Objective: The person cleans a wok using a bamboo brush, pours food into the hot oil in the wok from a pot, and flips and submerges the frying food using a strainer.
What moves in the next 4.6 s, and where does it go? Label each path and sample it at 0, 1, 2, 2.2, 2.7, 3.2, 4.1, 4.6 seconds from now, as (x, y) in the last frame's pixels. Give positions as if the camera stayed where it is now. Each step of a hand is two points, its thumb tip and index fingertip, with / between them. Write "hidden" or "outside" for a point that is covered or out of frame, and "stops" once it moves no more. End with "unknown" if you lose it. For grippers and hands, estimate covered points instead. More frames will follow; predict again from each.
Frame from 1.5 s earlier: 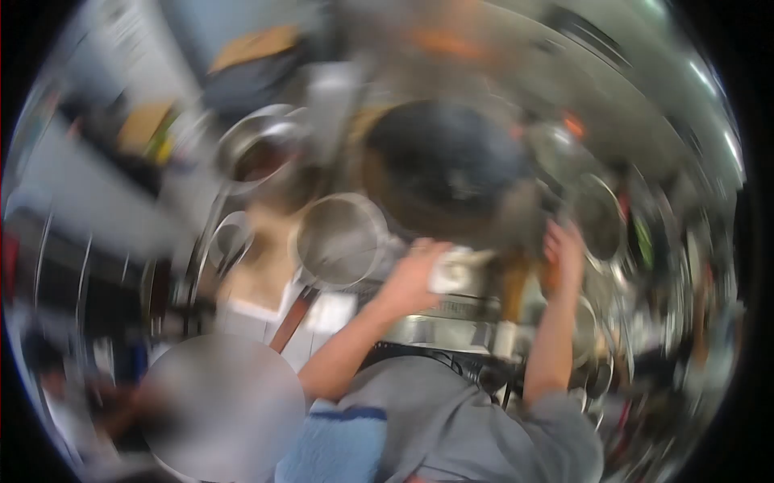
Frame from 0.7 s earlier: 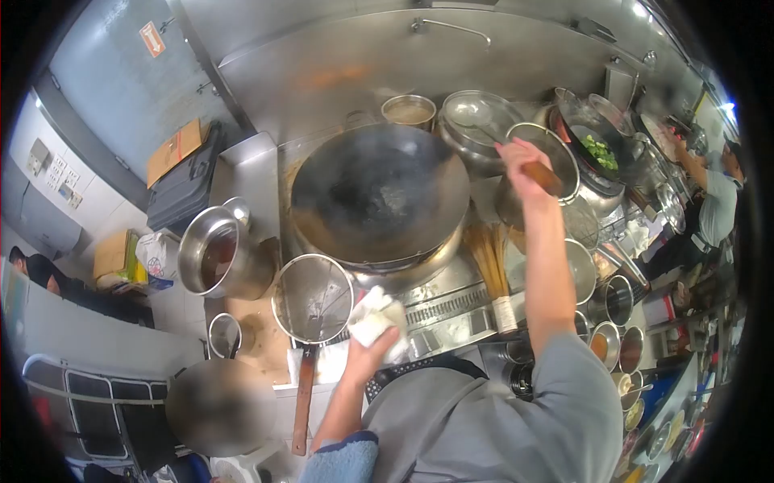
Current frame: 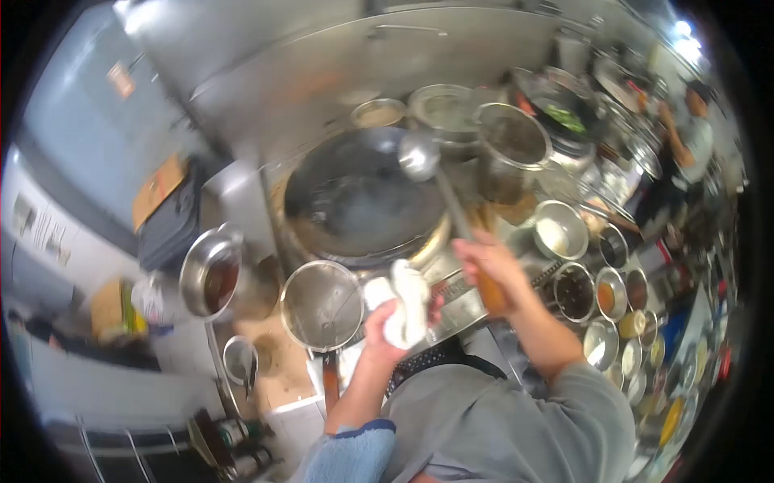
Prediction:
large black wok: (366, 196) (366, 196) (366, 196) (366, 196) (366, 196) (366, 196) (363, 194) (351, 193)
white cloth: (402, 302) (340, 270) (276, 339) (229, 338) (226, 329) (351, 310) (398, 253) (374, 259)
steel ladle with wooden handle: (450, 211) (363, 256) (240, 259) (194, 290) (206, 300) (205, 310) stops
bamboo wok brush: (486, 223) (507, 189) (395, 143) (344, 191) (374, 148) (359, 159) (426, 177) (377, 204)
left hand: (389, 303)/(422, 282) (324, 276)/(353, 274) (280, 355)/(263, 332) (243, 350)/(225, 336) (242, 338)/(228, 331) (348, 302)/(358, 294) (399, 240)/(401, 242) (377, 253)/(378, 251)
right hand: (459, 244)/(457, 240) (536, 250)/(527, 229) (459, 159)/(430, 130) (391, 206)/(373, 187) (404, 164)/(401, 156) (388, 189)/(384, 179) (461, 172)/(433, 166) (414, 234)/(392, 215)

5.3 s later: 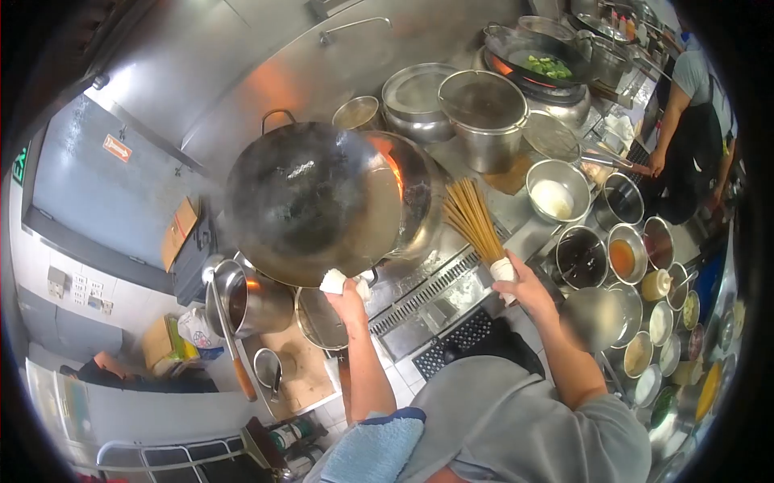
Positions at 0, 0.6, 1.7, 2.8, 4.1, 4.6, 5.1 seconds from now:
large black wok: (314, 203) (316, 200) (350, 196) (360, 198) (345, 200) stops
white cloth: (345, 284) (364, 297) (368, 253) hidden (385, 256) stops
bamboo wok brush: (479, 227) (352, 140) outside (335, 225) (333, 120) (327, 121) (326, 109)
left hand: (350, 281)/(336, 270) (372, 293)/(352, 290) (366, 246)/(375, 246) (451, 420)/(449, 418) (390, 276)/(370, 244) stops
right hand: (495, 285)/(506, 249) (429, 209)/(408, 154) outside (372, 224)/(343, 210) (346, 167)/(347, 145) (344, 157)/(345, 134) (341, 146)/(340, 125)

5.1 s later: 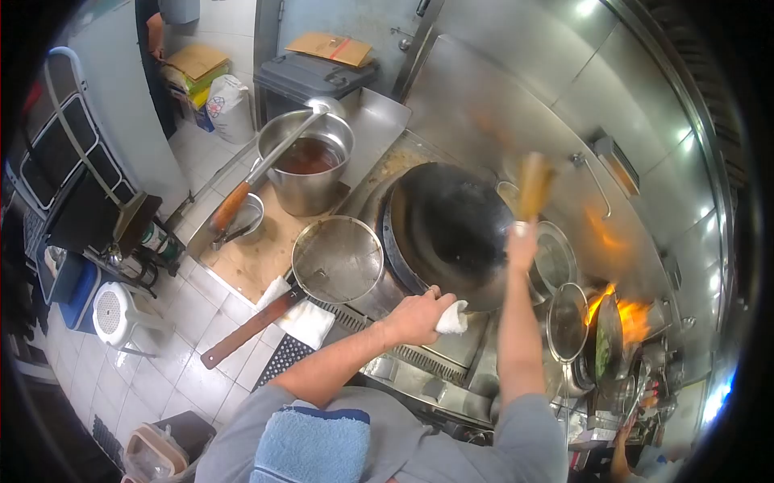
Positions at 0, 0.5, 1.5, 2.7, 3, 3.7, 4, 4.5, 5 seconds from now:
white cloth: (452, 318) (454, 317) (450, 319) (437, 313) (428, 308) (326, 349) (273, 344) (290, 318) (434, 345)
bamboo wok brush: (532, 193) (545, 207) (525, 215) (469, 362) stops
mesh strainer with metal handle: (567, 321) (567, 321) (567, 321) (567, 321) (569, 321) (497, 129) (436, 123) (478, 116) (538, 226)
left hand: (435, 329)/(451, 301) (438, 329)/(451, 298) (440, 334)/(458, 301) (435, 326)/(447, 298) (431, 324)/(435, 294) (324, 344)/(330, 332) (275, 346)/(276, 332) (298, 332)/(303, 309) (437, 353)/(453, 351)
right hand: (513, 226)/(529, 217) (530, 244)/(546, 232) (522, 262)/(531, 246) (544, 427)/(550, 417) (569, 427)/(570, 420) (524, 241)/(527, 221) (479, 174)/(476, 169) (511, 201)/(509, 192) (503, 374)/(496, 357)

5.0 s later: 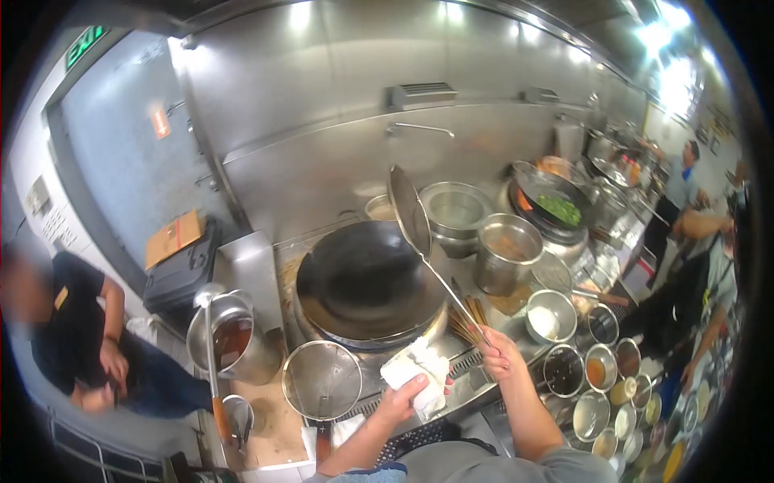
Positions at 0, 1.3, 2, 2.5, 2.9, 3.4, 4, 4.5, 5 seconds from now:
white cloth: (417, 374) (505, 270) (491, 257) (482, 256) (479, 231) (356, 243) (250, 324) (257, 275) (286, 243)
mesh strainer with metal handle: (410, 213) (577, 229) (564, 239) (570, 245) (570, 236) (462, 204) (377, 278) (386, 274) (391, 276)
deep stainless steel pot: (505, 254) (510, 251) (498, 253) (494, 256) (495, 236) (396, 234) (306, 325) (303, 308) (302, 298)
batch of fried food pieces: (508, 248) (508, 248) (508, 249) (498, 253) (496, 236) (358, 247) (281, 330) (286, 311) (326, 295)
left hand: (423, 378)/(437, 362) (512, 262)/(511, 270) (502, 254)/(499, 260) (489, 255)/(486, 258) (486, 231)/(485, 233) (370, 232)/(358, 232) (263, 317)/(256, 323) (268, 281)/(248, 277) (288, 254)/(272, 247)
right hand: (492, 330)/(474, 327) (585, 328)/(588, 319) (592, 326)/(590, 317) (600, 335)/(597, 324) (602, 329)/(598, 320) (567, 307)/(553, 294) (522, 326)/(497, 322) (526, 322)/(499, 319) (526, 318)/(500, 317)

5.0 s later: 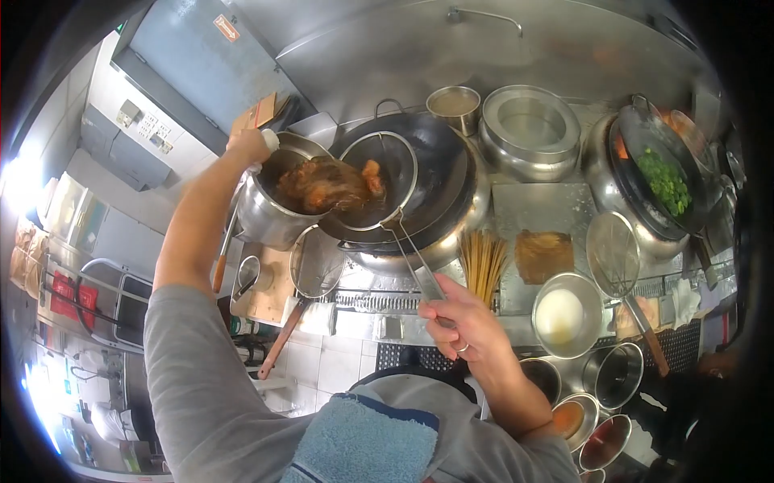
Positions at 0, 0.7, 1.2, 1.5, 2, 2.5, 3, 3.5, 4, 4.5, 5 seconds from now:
white cloth: (266, 142) (308, 132) (317, 128) (284, 132) (249, 147) (266, 136) (344, 134) (356, 122) (271, 76) (513, 136) (503, 158)
mesh strainer with metal handle: (373, 181) (393, 195) (416, 192) (405, 184) (384, 153) (363, 156) (384, 199) (419, 197) (406, 198) (434, 213) (407, 178)
deep stainless steel pot: (285, 188) (304, 181) (314, 178) (299, 183) (271, 189) (281, 182) (326, 180) (322, 155) (317, 109) (553, 169) (555, 196)
batch of fried food pieces: (331, 185) (361, 191) (389, 195) (398, 189) (412, 176) (409, 178) (409, 178) (365, 192) (374, 190) stops
left hand: (264, 153)/(255, 146) (294, 141)/(294, 135) (305, 137)/(303, 130) (275, 143)/(273, 138) (255, 152)/(248, 146) (265, 144)/(264, 135) (329, 138)/(328, 132) (340, 122)/(335, 117) (277, 81)/(273, 76) (506, 140)/(501, 137) (514, 164)/(505, 155)
right hand: (436, 308)/(423, 284) (441, 312)/(433, 285) (454, 292)/(451, 280) (465, 262)/(467, 240) (467, 191)/(472, 159) (421, 289)/(442, 250) (423, 315)/(418, 292) (434, 309)/(429, 284) (429, 306)/(439, 278) (419, 304)/(432, 275) (423, 301)/(430, 277)

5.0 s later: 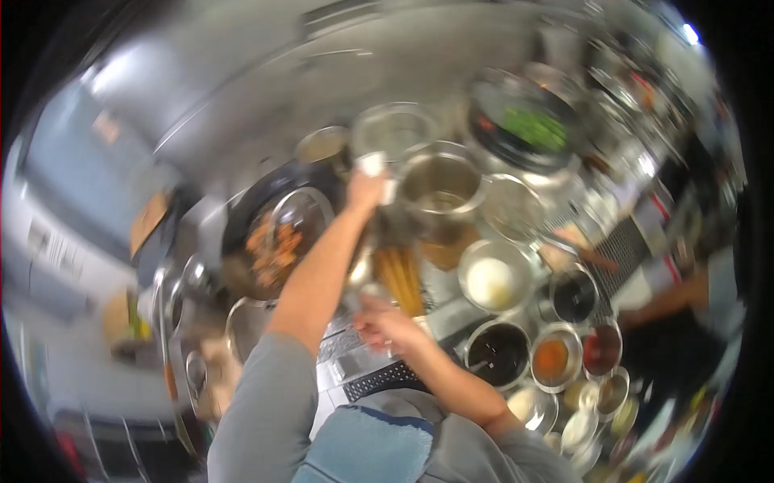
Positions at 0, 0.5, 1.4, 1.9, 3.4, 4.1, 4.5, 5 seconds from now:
white cloth: (376, 174) (273, 404) (288, 380) (294, 379) (220, 399) (220, 399) (220, 399) hidden
mesh strainer with metal handle: (300, 223) (242, 223) (254, 186) (269, 225) (254, 195) (240, 246) (308, 187) (441, 251)
batch of fried food pieces: (273, 248) (262, 248) (256, 262) (264, 258) (285, 244) stops
left hand: (389, 176)/(378, 172) (281, 402)/(284, 388) (300, 385)/(288, 375) (306, 384)/(288, 372) (283, 308)/(282, 309) (285, 313)/(282, 307) (296, 403)/(300, 395) (291, 428)/(296, 418)
right hand: (357, 321)/(355, 301) (347, 265)/(351, 236) (360, 269)/(363, 237) (361, 265)/(354, 250) (367, 277)/(368, 247) (360, 293)/(342, 267) (383, 296)/(388, 271) (496, 330)/(462, 304)

